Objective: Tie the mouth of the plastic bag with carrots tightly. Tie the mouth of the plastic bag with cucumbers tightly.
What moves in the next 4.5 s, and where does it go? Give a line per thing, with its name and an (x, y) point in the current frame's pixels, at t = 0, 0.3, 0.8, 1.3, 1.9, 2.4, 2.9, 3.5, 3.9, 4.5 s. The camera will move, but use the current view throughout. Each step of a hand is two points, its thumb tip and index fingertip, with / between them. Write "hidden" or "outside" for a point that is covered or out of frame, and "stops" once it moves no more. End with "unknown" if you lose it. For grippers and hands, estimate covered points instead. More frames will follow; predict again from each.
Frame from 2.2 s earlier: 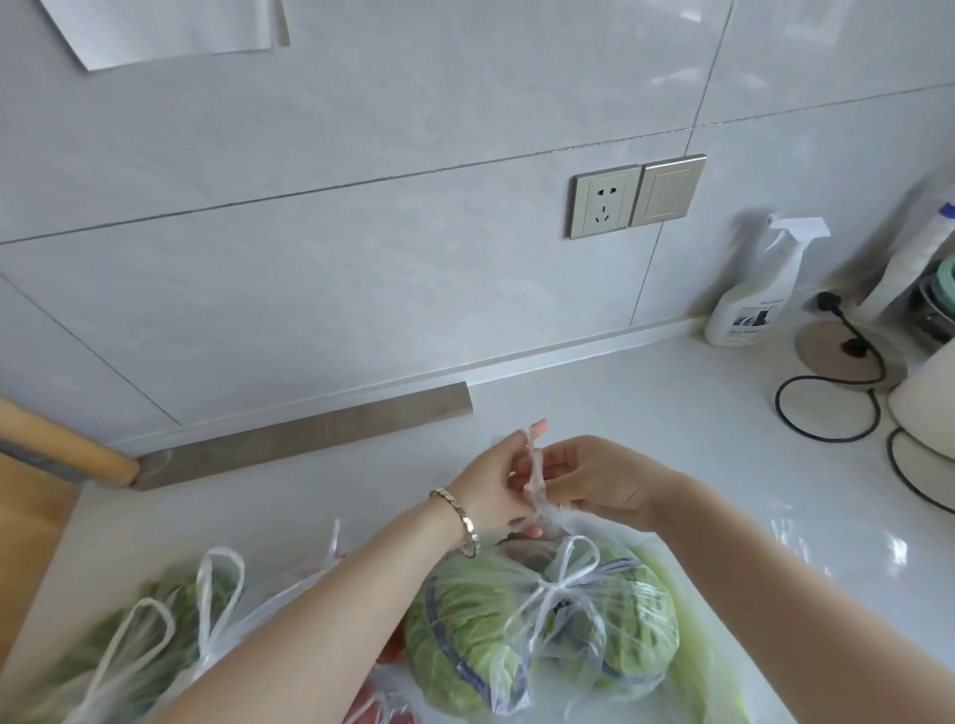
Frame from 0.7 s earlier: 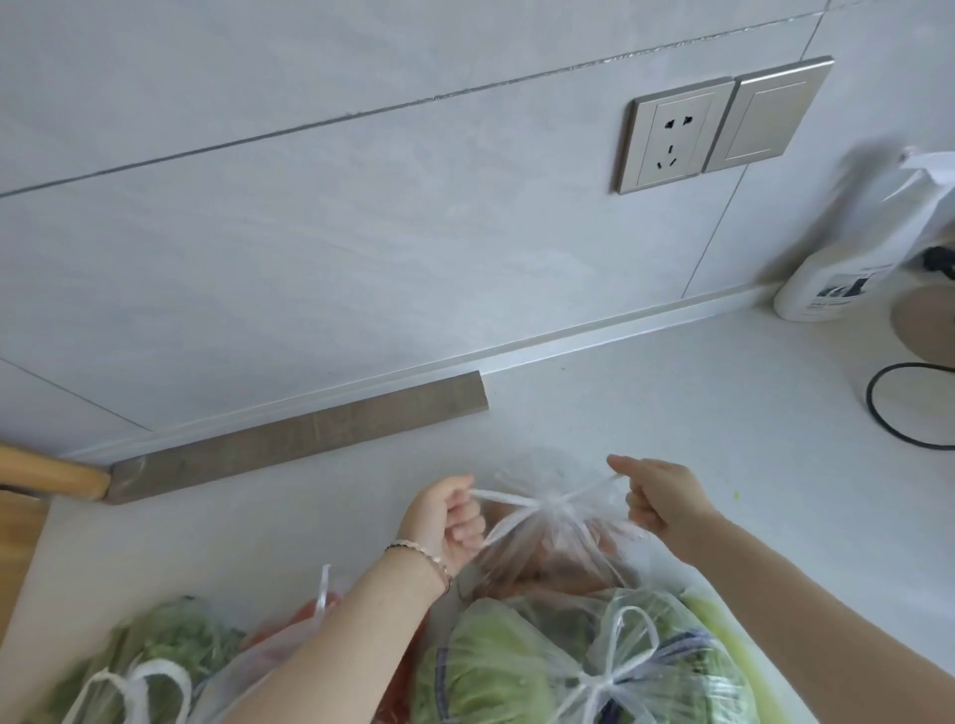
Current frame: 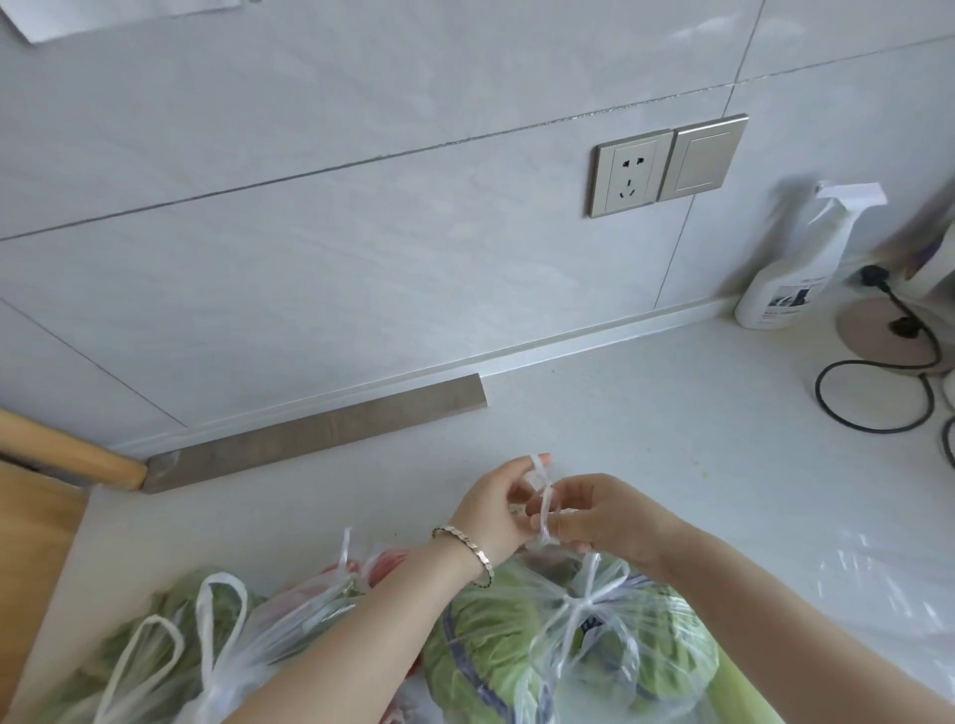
plastic bag of carrots: (552, 561) (541, 530) (546, 519) (533, 520) (583, 531) stops
plastic bag of pale green cucumbers: (743, 694) (743, 694) (743, 694) (743, 694) (743, 694) (753, 656) (744, 630) (759, 636) (756, 609) (759, 509)
left hand: (547, 513)/(558, 460) (497, 501)/(498, 503) (531, 490)/(521, 524) (456, 492)/(439, 499) (605, 505)/(610, 505) outside (676, 549)/(664, 549) (904, 605)/(899, 612) (816, 399)/(777, 420) (869, 477)/(908, 386)
right hand: (528, 528)/(536, 526) (588, 492)/(616, 505) (553, 446)/(566, 459) (570, 462)/(589, 466) (730, 535)/(760, 494) (875, 491)/(863, 506) outside (946, 517)/(895, 454) (917, 397)/outside outside/(918, 477)

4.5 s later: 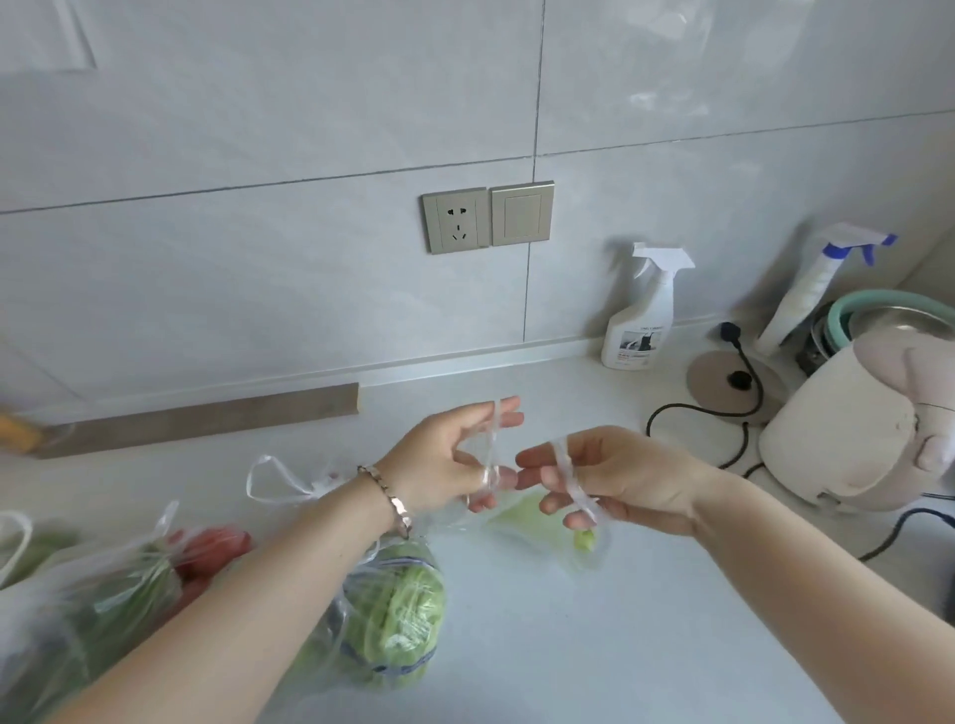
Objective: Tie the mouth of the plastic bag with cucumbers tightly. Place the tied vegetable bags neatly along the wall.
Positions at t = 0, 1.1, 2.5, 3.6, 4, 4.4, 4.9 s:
plastic bag of pale green cucumbers: (540, 522) (497, 592) (522, 581) (517, 584) (503, 551) stops
plastic bag of leafy greens and red chilies: (33, 555) (33, 555) (33, 555) (33, 555) (33, 555) (33, 555) outside
plastic bag of dark green vegetables: (90, 620) (90, 620) (90, 620) (90, 620) (90, 620) (90, 620) outside
left hand: (506, 477)/(524, 404) (484, 504)/(466, 531) (463, 475)/(469, 479) (443, 477)/(443, 502) (293, 468)/(303, 476) (9, 537)/outside outside
right hand: (531, 485)/(512, 475) (569, 493)/(620, 506) (564, 535)/(591, 546) (564, 507)/(569, 520) (370, 455)/(372, 460) (119, 538)/(137, 535) outside/(27, 610)

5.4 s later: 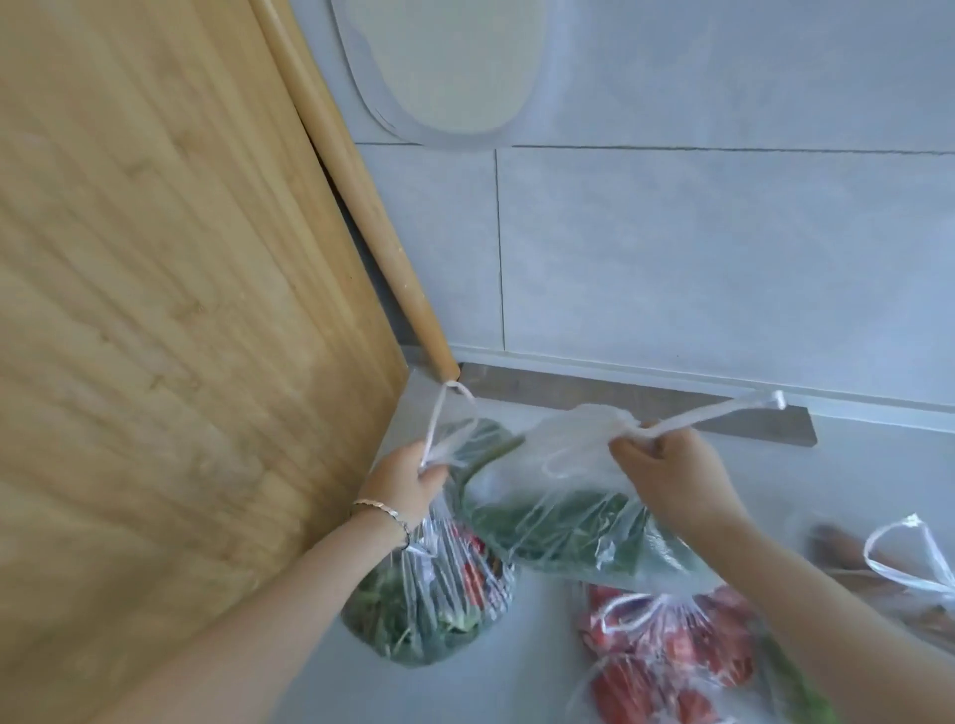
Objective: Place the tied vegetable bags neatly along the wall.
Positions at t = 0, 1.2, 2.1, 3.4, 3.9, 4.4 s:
plastic bag of leafy greens and red chilies: (425, 567) (420, 455) stops
plastic bag of dark green vegetables: (575, 515) (519, 440) stops
larger plastic bag of tomatoes: (668, 624) (668, 624) (656, 591) (633, 435) (586, 421) (592, 421)
smaller plastic bag of tomatoes: (654, 696) hidden outside (574, 541) (569, 550) (566, 545)
left hand: (439, 462)/(438, 478) (427, 390)/(421, 399) outside/(671, 699) (558, 494)/(554, 477) (562, 514)/(556, 491) (549, 519)/(509, 512)
right hand: (614, 441)/(647, 485) (499, 483)/(516, 485) (662, 615)/(676, 565) (649, 401)/(656, 405) (587, 391)/(585, 413) (615, 505)/(636, 493)

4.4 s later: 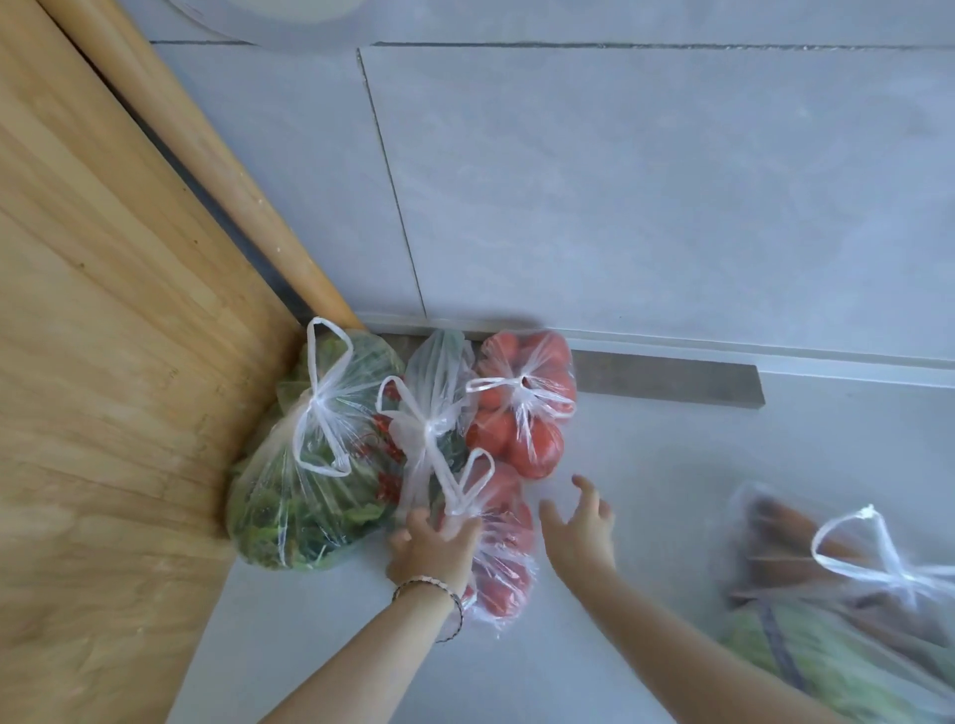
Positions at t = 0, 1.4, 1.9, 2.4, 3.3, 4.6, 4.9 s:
plastic bag of carrots: (828, 560) (865, 585) (697, 536) (631, 519) (640, 501) (664, 515) (694, 503)
smaller plastic bag of tomatoes: (492, 545) (515, 526) stops
plastic bag of two cabbages: (836, 664) (836, 664) outside (887, 648) (721, 470) (733, 472) (787, 496)
left hand: (472, 519)/(430, 510) (886, 594)/(885, 572) (739, 487)/(748, 506) (647, 448)/(645, 451) (654, 429)/(645, 439) (684, 471)/(663, 438) (850, 516)/(846, 496)
right hand: (545, 498)/(571, 478) outside/(904, 663) (920, 711)/outside (910, 573)/outside (741, 414)/(760, 442) (770, 516)/(806, 498) outside/(949, 547)

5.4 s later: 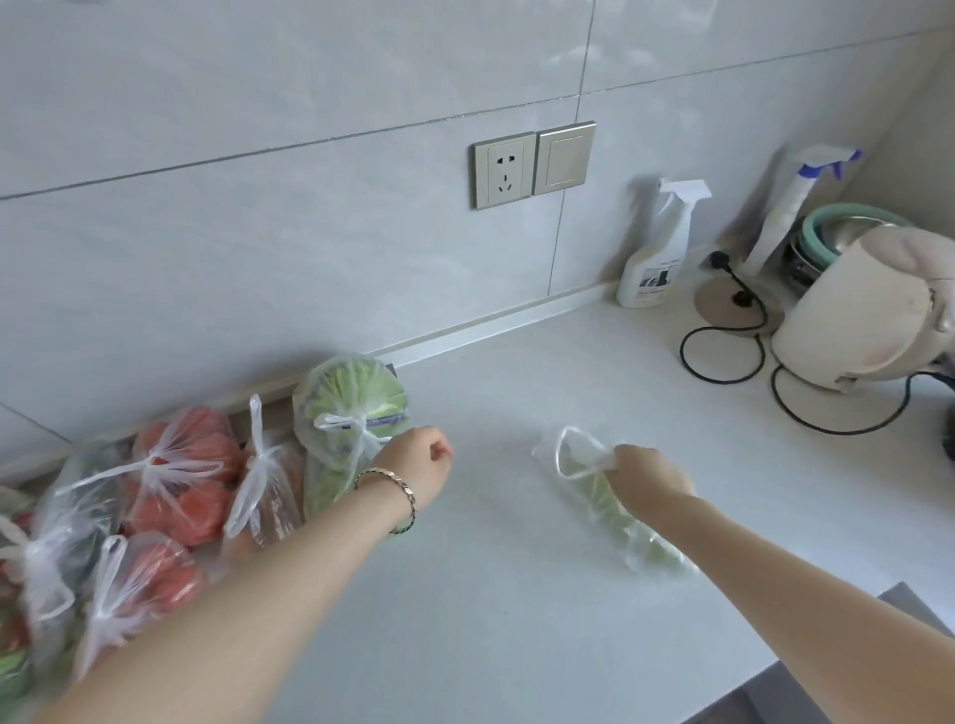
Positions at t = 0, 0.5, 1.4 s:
plastic bag of pale green cucumbers: (619, 505) (463, 432) (455, 433)
left hand: (439, 454)/(450, 460) (306, 466)/(323, 464) (220, 471)/(245, 474)
right hand: (617, 463)/(617, 482) (476, 369)/(476, 394) (393, 397)/(424, 362)

